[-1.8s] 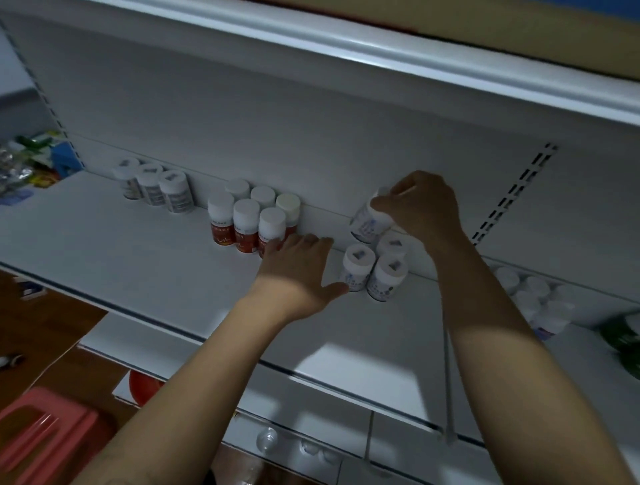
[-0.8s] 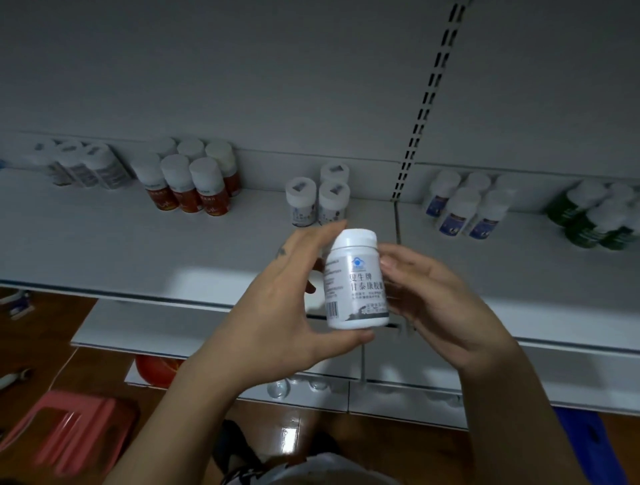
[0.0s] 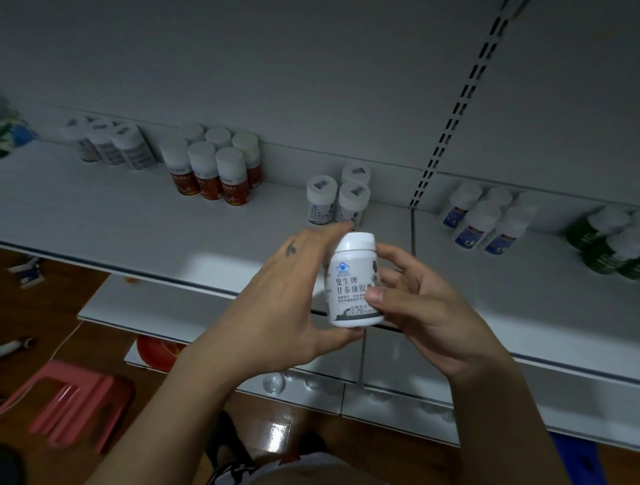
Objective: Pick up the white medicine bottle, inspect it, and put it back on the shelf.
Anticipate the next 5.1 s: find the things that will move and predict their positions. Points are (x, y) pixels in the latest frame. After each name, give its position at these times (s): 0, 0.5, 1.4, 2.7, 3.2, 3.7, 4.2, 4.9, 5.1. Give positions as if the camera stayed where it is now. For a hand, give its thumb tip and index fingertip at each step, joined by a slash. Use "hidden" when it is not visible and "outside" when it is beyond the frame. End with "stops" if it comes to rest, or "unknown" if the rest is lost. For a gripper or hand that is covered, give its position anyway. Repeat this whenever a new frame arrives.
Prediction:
white medicine bottle with cap sticker: (354, 281) (355, 274) (357, 269) (351, 272) (347, 275) (338, 274) (344, 278) (344, 279) (350, 280)
left hand: (365, 340)/(358, 227) (364, 330)/(357, 228) (366, 331)/(358, 213) (365, 321)/(357, 227) (371, 329)/(352, 228) (360, 322)/(342, 232) (377, 334)/(352, 224) (369, 336)/(345, 231) (375, 340)/(346, 222)
right hand: (365, 298)/(352, 249) (375, 294)/(349, 250) (373, 293)/(343, 244) (368, 270)/(338, 252) (348, 288)/(336, 262) (352, 275)/(318, 261) (351, 292)/(320, 268) (359, 284)/(327, 266) (362, 290)/(328, 259)

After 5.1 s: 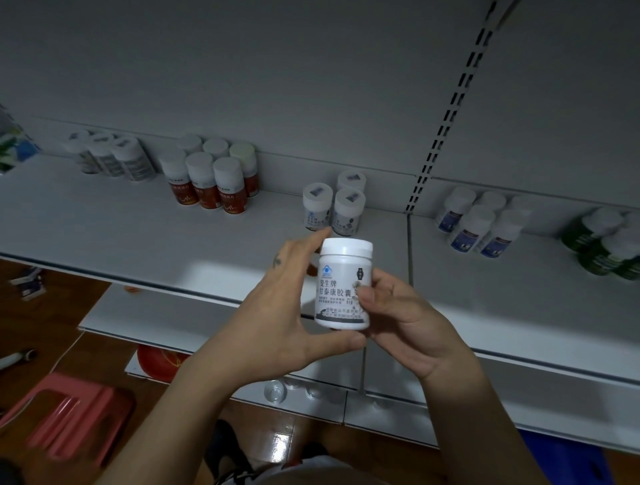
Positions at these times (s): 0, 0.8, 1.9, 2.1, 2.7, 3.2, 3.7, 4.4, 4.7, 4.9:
white medicine bottle with cap sticker: (343, 284) (332, 272) (345, 263) (333, 266) (295, 240) (289, 213) (310, 165) (315, 187) (324, 179) (324, 179)
left hand: (368, 343)/(338, 227) (334, 311)/(328, 253) (375, 297)/(335, 230) (343, 306)/(328, 238) (296, 262)/(285, 210) (281, 243)/(270, 196) (264, 214)/(256, 191) (279, 223)/(274, 196) (323, 225)/(318, 195) (381, 236)/(375, 202)
right hand: (354, 293)/(322, 265) (350, 285)/(348, 249) (370, 252)/(351, 246) (348, 282)/(351, 246) (306, 215)/(302, 216) (269, 188)/(302, 200) (297, 152)/(321, 136) (307, 167)/(337, 160) (367, 191)/(393, 173) (430, 223)/(451, 213)

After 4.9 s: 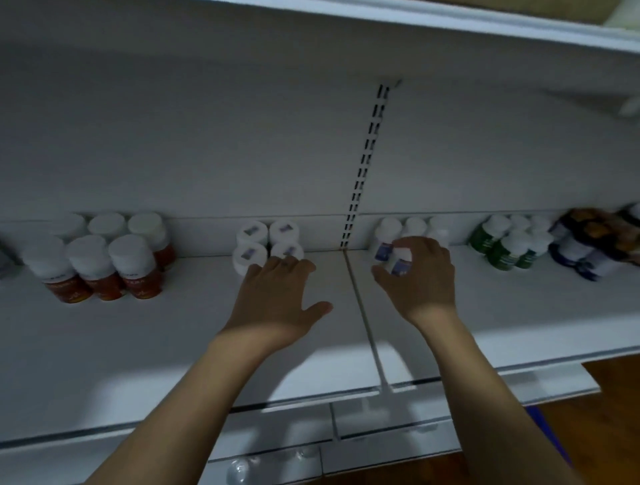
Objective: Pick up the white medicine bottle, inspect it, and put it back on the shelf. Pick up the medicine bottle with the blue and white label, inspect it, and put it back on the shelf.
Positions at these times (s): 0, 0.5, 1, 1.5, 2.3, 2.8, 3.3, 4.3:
blue and white label bottle: (433, 255) (435, 255) (440, 270) (510, 319) (536, 335) (521, 333) (543, 333) (511, 338)
left hand: (335, 295)/(318, 256) (436, 298)/(410, 261) (451, 327)/(416, 296) (538, 383)/(516, 284) (570, 386)/(538, 276) (561, 382)/(523, 291) (578, 388)/(533, 284) (533, 386)/(505, 289)
right hand: (375, 267)/(390, 252) (435, 261)/(449, 244) (436, 273)/(448, 264) (513, 306)/(499, 297) (552, 334)/(506, 308) (535, 352)/(497, 312) (579, 360)/(519, 306) (535, 368)/(494, 313)

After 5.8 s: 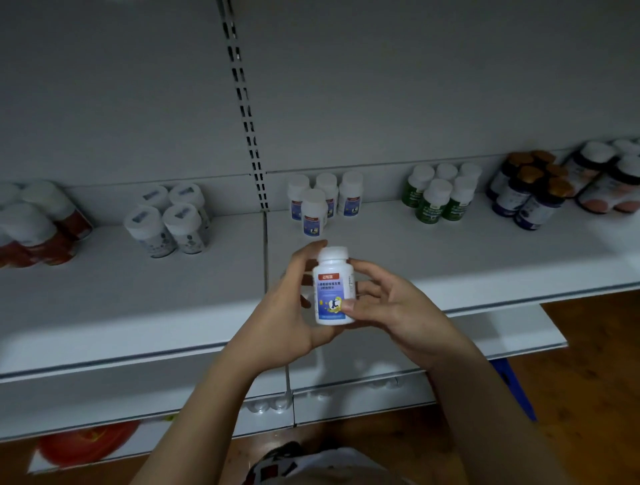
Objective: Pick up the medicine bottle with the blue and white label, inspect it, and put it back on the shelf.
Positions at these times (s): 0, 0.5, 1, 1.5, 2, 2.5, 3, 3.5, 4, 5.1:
blue and white label bottle: (333, 287) (279, 293) (239, 283) (255, 284) (315, 277) (368, 270) (390, 265) (419, 251) (413, 267) (342, 210)
left hand: (350, 326)/(328, 245) (293, 328)/(267, 248) (255, 317)/(225, 235) (271, 329)/(241, 231) (320, 308)/(303, 242) (369, 300)/(351, 245) (397, 289)/(379, 243) (426, 263)/(392, 229) (421, 288)/(398, 245) (320, 260)/(299, 230)
right hand: (336, 308)/(336, 267) (290, 293)/(279, 287) (242, 298)/(238, 277) (260, 291)/(264, 268) (336, 279)/(323, 265) (395, 272)/(378, 260) (404, 282)/(399, 246) (438, 245)/(422, 236) (423, 253)/(417, 238) (340, 198)/(348, 191)

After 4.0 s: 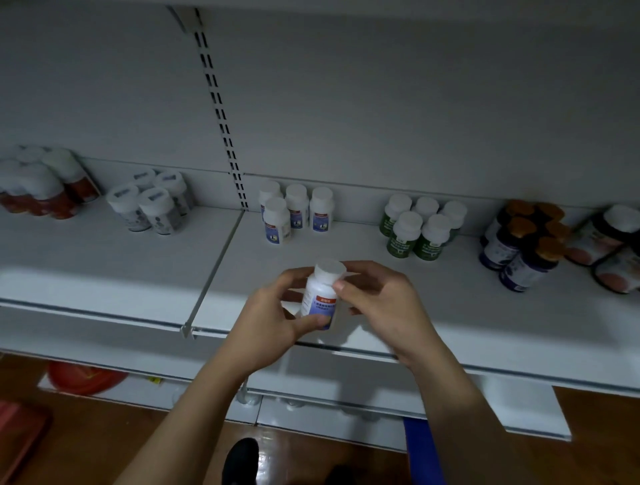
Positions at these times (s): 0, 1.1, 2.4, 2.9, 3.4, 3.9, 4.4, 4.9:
blue and white label bottle: (322, 295) (298, 223) stops
blue and white label bottle: (276, 221) (276, 221) (245, 286) (239, 279) (224, 275) (207, 280) (216, 285) (223, 289)
left hand: (327, 319)/(318, 269) (256, 266)/(251, 234) (202, 338)/(199, 238) (210, 320)/(215, 222) (207, 315)/(189, 225) (191, 326)/(170, 228) (207, 319)/(193, 237) (216, 316)/(195, 245)
right hand: (335, 283)/(334, 266) (297, 211)/(310, 206) (237, 249)/(233, 250) (225, 268)/(225, 260) (207, 297)/(214, 257) (190, 287)/(198, 267) (200, 291)/(208, 269) (215, 296)/(213, 272)

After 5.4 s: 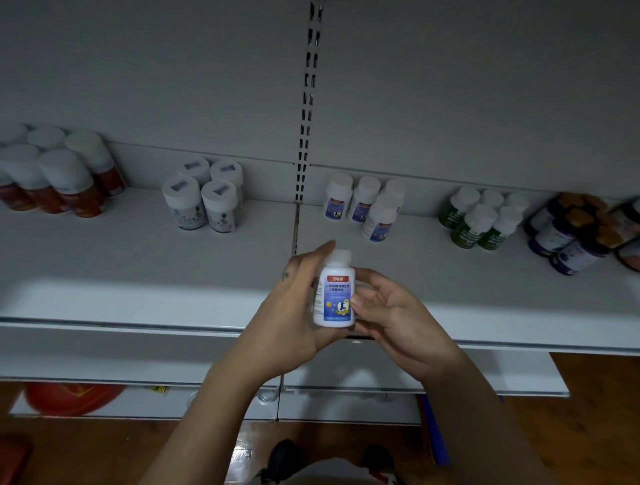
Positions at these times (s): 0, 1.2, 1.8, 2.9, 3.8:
blue and white label bottle: (335, 289) (350, 279) (348, 277) (345, 278) (339, 284)
left hand: (351, 328)/(334, 243) (356, 312)/(340, 241) (371, 324)/(336, 269) (338, 301)/(330, 272) (342, 314)/(337, 269)
right hand: (345, 300)/(333, 275) (367, 284)/(346, 266) (356, 292)/(342, 267) (365, 280)/(353, 270) (353, 309)/(353, 272)

